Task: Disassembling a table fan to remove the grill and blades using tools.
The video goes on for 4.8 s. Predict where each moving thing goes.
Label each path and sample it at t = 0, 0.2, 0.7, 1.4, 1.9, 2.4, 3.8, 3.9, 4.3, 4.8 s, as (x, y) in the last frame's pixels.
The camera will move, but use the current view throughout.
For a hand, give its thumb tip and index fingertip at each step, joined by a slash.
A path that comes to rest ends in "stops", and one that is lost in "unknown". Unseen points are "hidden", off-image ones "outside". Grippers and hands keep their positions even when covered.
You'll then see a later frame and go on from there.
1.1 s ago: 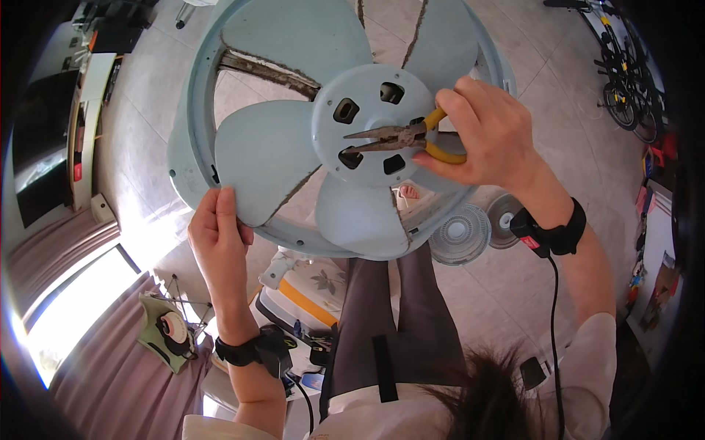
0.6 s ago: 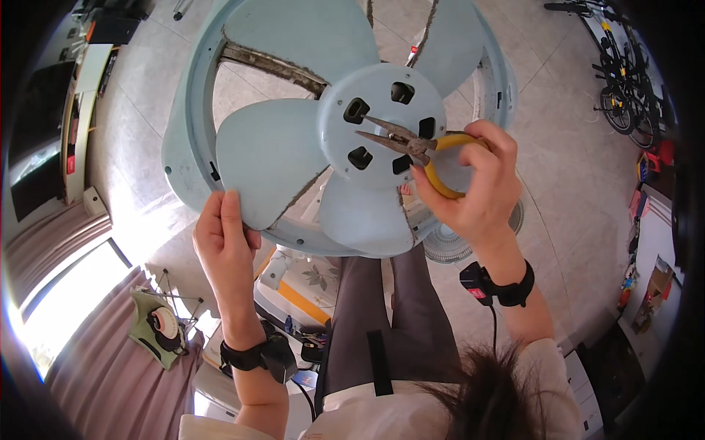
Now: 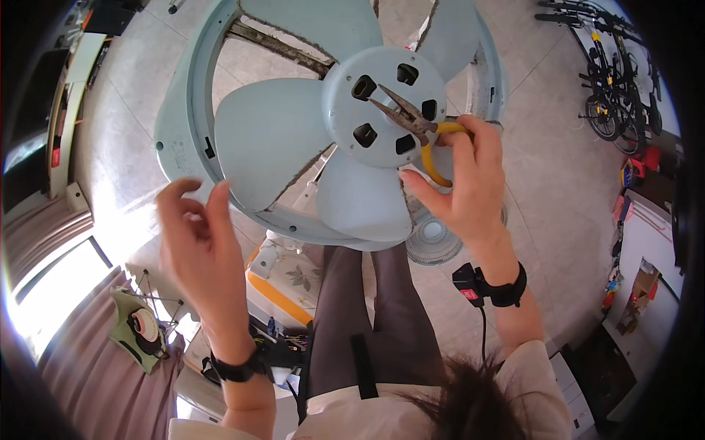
yellow-handled needle-nose pliers: (422, 129) (421, 127) (408, 137) (222, 230) (201, 234) (350, 237) (272, 173) (270, 169) (270, 162) (264, 164)
small metal hub nut: hidden hidden (399, 116) (399, 116) (402, 112) (411, 106) hidden hidden (406, 120) (398, 114)
left hand: (216, 188)/(213, 199) (388, 222)/(371, 211) (418, 181)/(403, 193) (247, 253)/(271, 259) (216, 260)/(240, 257) (348, 264)/(345, 284) (274, 177)/(290, 214) (271, 173)/(290, 209) (266, 170)/(288, 192) (261, 171)/(285, 189)
right hand: (414, 166)/(445, 145) (429, 158)/(449, 147) (455, 148)/(446, 120) (390, 143)/(422, 135) (405, 117)/(424, 116) (415, 110)/(441, 112) (414, 124)/(433, 112) (417, 125)/(435, 111) (426, 142)/(452, 111) (411, 123)/(436, 120)

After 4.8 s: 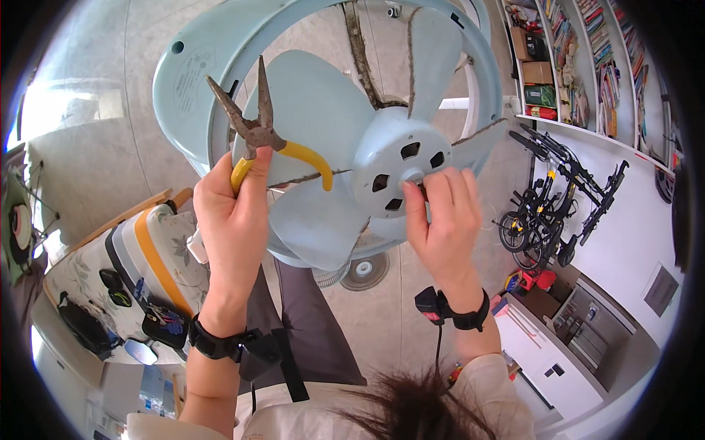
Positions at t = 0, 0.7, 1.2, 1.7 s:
yellow-handled needle-nose pliers: (261, 140) (208, 177) (215, 229) (226, 299)
left hand: (257, 147)/(263, 176) (216, 177)/(220, 160) (200, 254)/(236, 248) (201, 298)/(231, 312)
right hand: (402, 184)/(423, 193) (425, 237)/(422, 217) (469, 255)/(365, 293) (246, 335)/(248, 325)

